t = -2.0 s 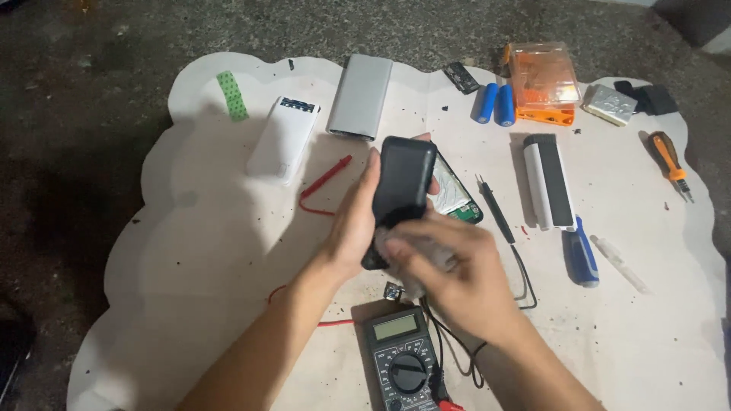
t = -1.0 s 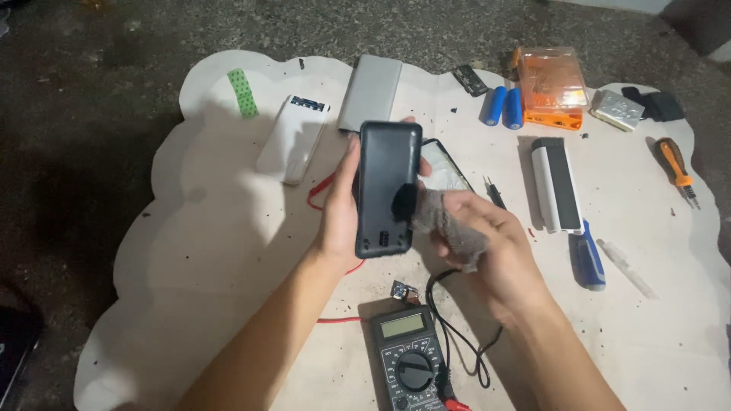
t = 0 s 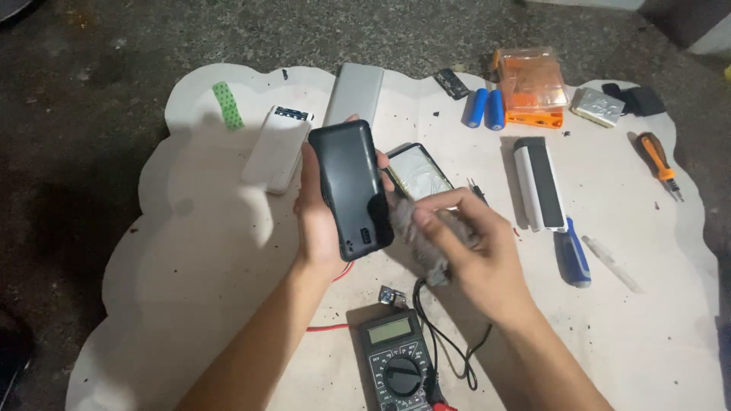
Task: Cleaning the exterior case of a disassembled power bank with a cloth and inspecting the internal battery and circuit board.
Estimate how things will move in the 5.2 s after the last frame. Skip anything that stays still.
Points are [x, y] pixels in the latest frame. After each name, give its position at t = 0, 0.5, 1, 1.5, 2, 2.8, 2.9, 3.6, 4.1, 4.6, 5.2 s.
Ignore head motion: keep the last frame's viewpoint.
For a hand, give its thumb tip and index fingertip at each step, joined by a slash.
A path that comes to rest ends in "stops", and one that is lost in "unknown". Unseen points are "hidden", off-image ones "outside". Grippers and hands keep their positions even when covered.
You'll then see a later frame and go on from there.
black power bank case cover: [351, 188] [350, 189] [353, 188] [357, 192] [361, 198] [324, 183] [331, 185] [339, 190] [380, 210] [375, 206] [393, 213]
gray cleaning cloth: [427, 237] [422, 228] [396, 244] [426, 217] [403, 225] [414, 240] [412, 231] [408, 243] [428, 239] [408, 249] [414, 229]
left hand: [305, 148]/[358, 120] [299, 139]/[377, 149] [308, 140]/[381, 150] [311, 140]/[381, 149] [321, 159]/[389, 168] [255, 149]/[353, 148] [264, 148]/[360, 147] [284, 163]/[363, 153] [343, 158]/[412, 184] [342, 159]/[395, 164] [371, 176]/[415, 196]
right hand: [420, 219]/[416, 216] [400, 231]/[393, 208] [386, 248]/[392, 241] [427, 205]/[420, 218] [398, 231]/[410, 218] [410, 231]/[404, 242] [405, 228]/[403, 230] [402, 237]/[396, 247] [417, 244]/[417, 220] [399, 257]/[404, 238] [406, 240]/[410, 214]

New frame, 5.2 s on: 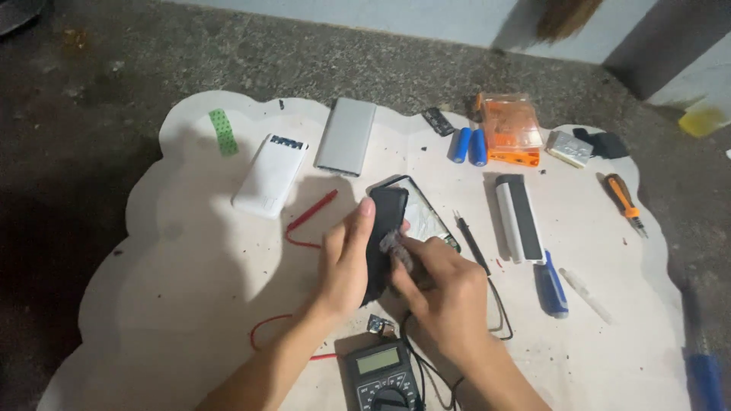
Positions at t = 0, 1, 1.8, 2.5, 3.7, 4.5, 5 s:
black power bank case cover: [383, 237] [348, 222] [365, 229] [356, 223] [364, 229] [353, 221] [340, 218]
gray cleaning cloth: [402, 253] [436, 246] [433, 253] [372, 291] [377, 292] [369, 296] [445, 251]
left hand: [364, 202]/[404, 222] [300, 185]/[372, 190] [332, 186]/[391, 193] [322, 182]/[375, 184] [333, 189]/[385, 196] [324, 191]/[370, 190] [293, 181]/[364, 178]
right hand: [395, 263]/[399, 239] [446, 235]/[434, 232] [440, 236]/[437, 252] [371, 286]/[368, 275] [378, 279]/[378, 270] [362, 289]/[362, 285] [444, 258]/[430, 243]

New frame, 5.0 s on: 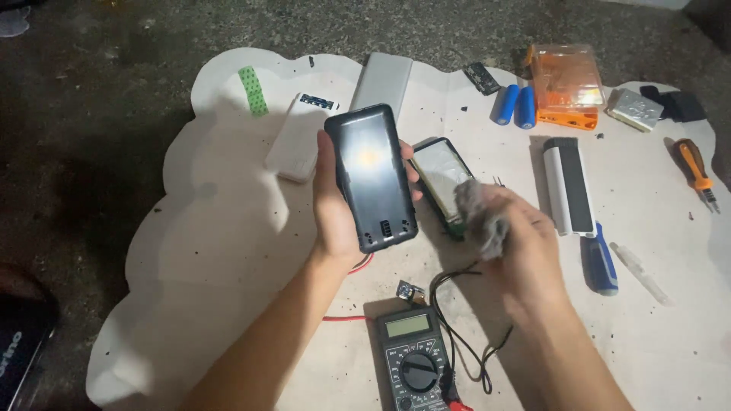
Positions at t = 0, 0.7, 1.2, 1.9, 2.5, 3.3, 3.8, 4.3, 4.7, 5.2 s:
black power bank case cover: [371, 178] [387, 180] [405, 179] [450, 217] [451, 218] [422, 200] [416, 202] [452, 247] [468, 228] [420, 194]
gray cleaning cloth: [482, 217] [449, 231] [420, 239] [489, 205] [494, 204] [415, 262] [416, 271] [491, 210] [502, 218] [438, 247]
left hand: [322, 137]/[397, 135] [352, 141]/[410, 148] [381, 157]/[418, 173] [443, 181]/[443, 239] [443, 187]/[458, 213] [397, 151]/[446, 194] [397, 151]/[450, 149] [456, 189]/[493, 193] [461, 208]/[483, 182] [395, 143]/[454, 167]
right hand: [480, 224]/[466, 209] [452, 204]/[447, 197] [402, 232]/[406, 222] [472, 182]/[477, 183] [476, 181]/[484, 188] [401, 245]/[399, 232] [393, 263]/[394, 248] [469, 192]/[474, 187] [476, 198]/[486, 218] [424, 238]/[436, 231]

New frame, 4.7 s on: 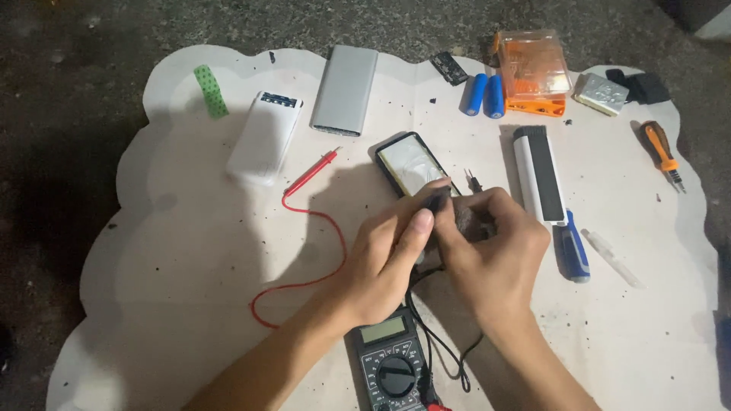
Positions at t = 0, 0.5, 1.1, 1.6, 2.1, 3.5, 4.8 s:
black power bank case cover: [433, 234] [381, 202] [334, 186] [340, 188] [346, 186] [339, 187] [353, 191]
gray cleaning cloth: [469, 219] [407, 252] [392, 250] [389, 266] [358, 266] [430, 231] [491, 190]
left hand: [423, 214]/[447, 184] [348, 151]/[417, 170] [273, 137]/[360, 135] [292, 158]/[350, 118] [299, 160]/[360, 118] [282, 143]/[348, 111] [308, 148]/[356, 124]
right hand: [442, 200]/[454, 220] [393, 244]/[405, 235] [373, 242]/[374, 238] [376, 244]/[377, 253] [359, 253]/[359, 244] [426, 206]/[424, 209] [506, 162]/[498, 169]

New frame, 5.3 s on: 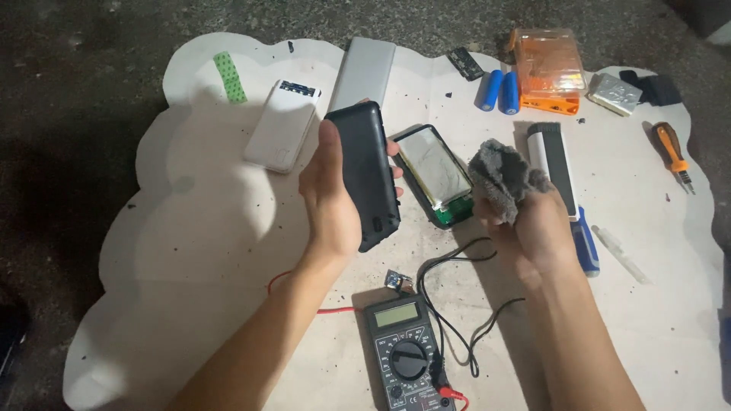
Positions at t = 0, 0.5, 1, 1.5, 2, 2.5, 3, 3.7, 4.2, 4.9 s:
black power bank case cover: [365, 175] [379, 179] [388, 176] [384, 174] [383, 174] [398, 190] [393, 186] [380, 196] [370, 193] [364, 180]
gray cleaning cloth: [505, 178] [479, 186] [439, 180] [430, 202] [454, 197] [466, 206] [464, 193] [455, 192] [433, 188] [437, 183]
left hand: [325, 127]/[371, 113] [348, 124]/[391, 146] [437, 176]/[414, 133] [415, 174]/[418, 142] [417, 172]/[418, 146] [442, 213]/[445, 170] [432, 187]/[430, 162] [422, 184]/[415, 153] [401, 165]/[400, 153] [402, 161]/[397, 145]
right hand: [496, 178]/[491, 156] [495, 158]/[465, 170] [461, 182]/[457, 148] [442, 238]/[435, 195] [482, 182]/[488, 168] [490, 205]/[488, 166] [503, 171]/[513, 155] [493, 168]/[494, 164] [473, 191]/[464, 170] [486, 173]/[471, 165]

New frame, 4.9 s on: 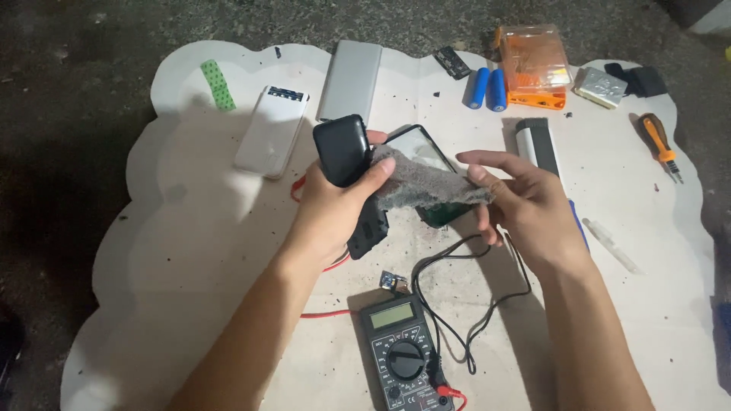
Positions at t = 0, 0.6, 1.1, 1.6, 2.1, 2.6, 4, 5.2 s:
black power bank case cover: [352, 183] [345, 177] [338, 168] [353, 181] [357, 178] [362, 174] [385, 204] [380, 196]
gray cleaning cloth: [425, 183] [416, 180] [420, 177] [424, 219] [424, 220] [438, 175] [450, 218] [490, 159]
left hand: [388, 161]/[383, 146] [388, 169]/[379, 137] [385, 167]/[375, 124] [404, 205]/[416, 143] [405, 193]/[412, 146] [414, 187]/[397, 125] [415, 201]/[430, 168] [373, 143]/[426, 148]
right hand: [472, 170]/[458, 163] [463, 192]/[449, 159] [468, 198]/[473, 128] [446, 220]/[433, 178] [433, 227]/[426, 214] [458, 190]/[455, 164] [491, 226]/[459, 234] [493, 176]/[503, 162]

